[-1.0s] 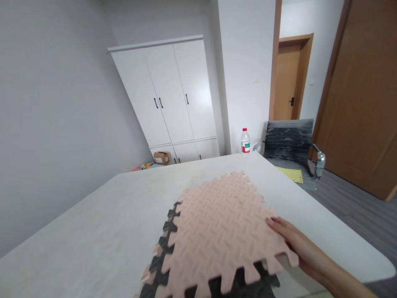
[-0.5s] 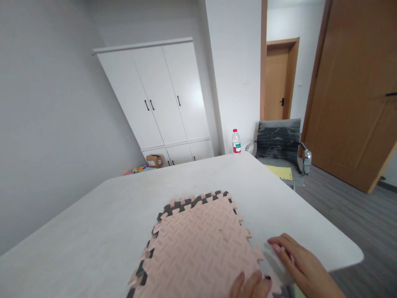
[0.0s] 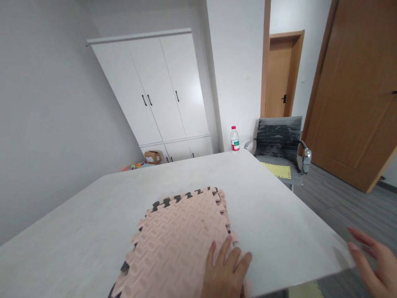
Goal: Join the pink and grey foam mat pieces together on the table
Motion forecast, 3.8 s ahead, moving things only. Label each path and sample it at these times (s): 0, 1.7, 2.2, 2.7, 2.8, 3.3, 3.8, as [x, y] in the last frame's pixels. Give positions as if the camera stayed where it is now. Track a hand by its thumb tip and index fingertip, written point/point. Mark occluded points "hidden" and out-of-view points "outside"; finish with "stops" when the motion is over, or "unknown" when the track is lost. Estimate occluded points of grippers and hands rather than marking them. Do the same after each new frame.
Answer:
pink foam mat piece: [180, 247] hidden [186, 202] [262, 224] [262, 222] [262, 222] [273, 225]
dark grey foam mat piece: [163, 202] [54, 250] stops
right hand: [351, 249]/[349, 233] [334, 246]/[335, 232] [341, 249]/[339, 234] [344, 252]/[337, 233] [334, 251]/[331, 232] [328, 246]/[324, 230] [349, 250]/[340, 233]

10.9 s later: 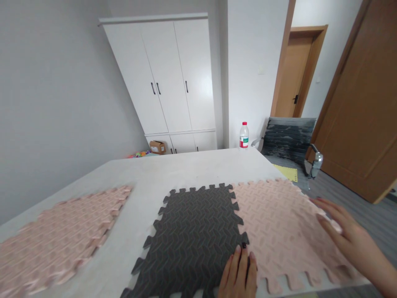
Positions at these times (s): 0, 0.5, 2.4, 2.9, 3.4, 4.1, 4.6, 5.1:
pink foam mat piece: [62, 233] [62, 233] [62, 233] hidden hidden [250, 163] stops
right hand: [320, 223]/[312, 204] [234, 207]/[229, 196] [234, 204]/[229, 192] [234, 202]/[229, 191] [251, 179]/[247, 174] [290, 164]/[285, 164] [280, 174]/[276, 170] [280, 176]/[277, 172]

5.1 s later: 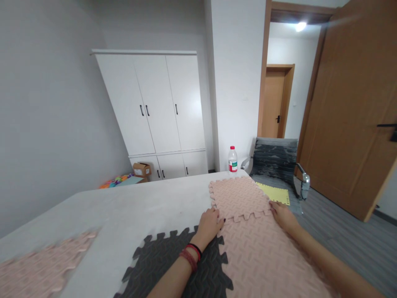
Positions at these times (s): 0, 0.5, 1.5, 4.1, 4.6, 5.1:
pink foam mat piece: [38, 269] [38, 269] [38, 269] hidden hidden [181, 205]
left hand: [223, 220]/[219, 219] [224, 220]/[225, 208] [239, 217]/[234, 208] unknown
right hand: [272, 208]/[269, 203] [270, 209]/[268, 206] [256, 212]/[265, 206] [256, 214]/[271, 212] [255, 214]/[268, 214] [254, 214]/[254, 206]

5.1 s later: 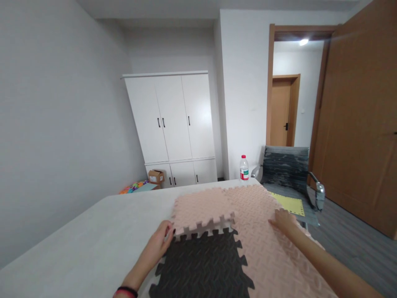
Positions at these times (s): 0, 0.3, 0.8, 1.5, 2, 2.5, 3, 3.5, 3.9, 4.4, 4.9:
pink foam mat piece: [202, 209] [209, 212] [204, 211] [203, 212] [202, 212] [201, 211] [202, 212] [202, 212] [202, 211] [200, 211] [204, 210]
left hand: [172, 231]/[171, 233] [181, 231]/[180, 233] [174, 232]/[174, 234] [171, 234]/[174, 233] [169, 234]/[171, 235] [176, 236]/[174, 234] [182, 233]/[182, 228] [189, 233]/[183, 229] [199, 231]/[186, 229] [200, 232]/[187, 229] [199, 232]/[187, 222]
right hand: [268, 220]/[267, 213] [237, 233]/[234, 219] [230, 224]/[225, 218] [231, 226]/[226, 216] [232, 226]/[227, 217] [233, 226]/[227, 216] [227, 228]/[225, 225] [210, 232]/[218, 226] [205, 234]/[217, 225] [221, 231]/[224, 221] unknown

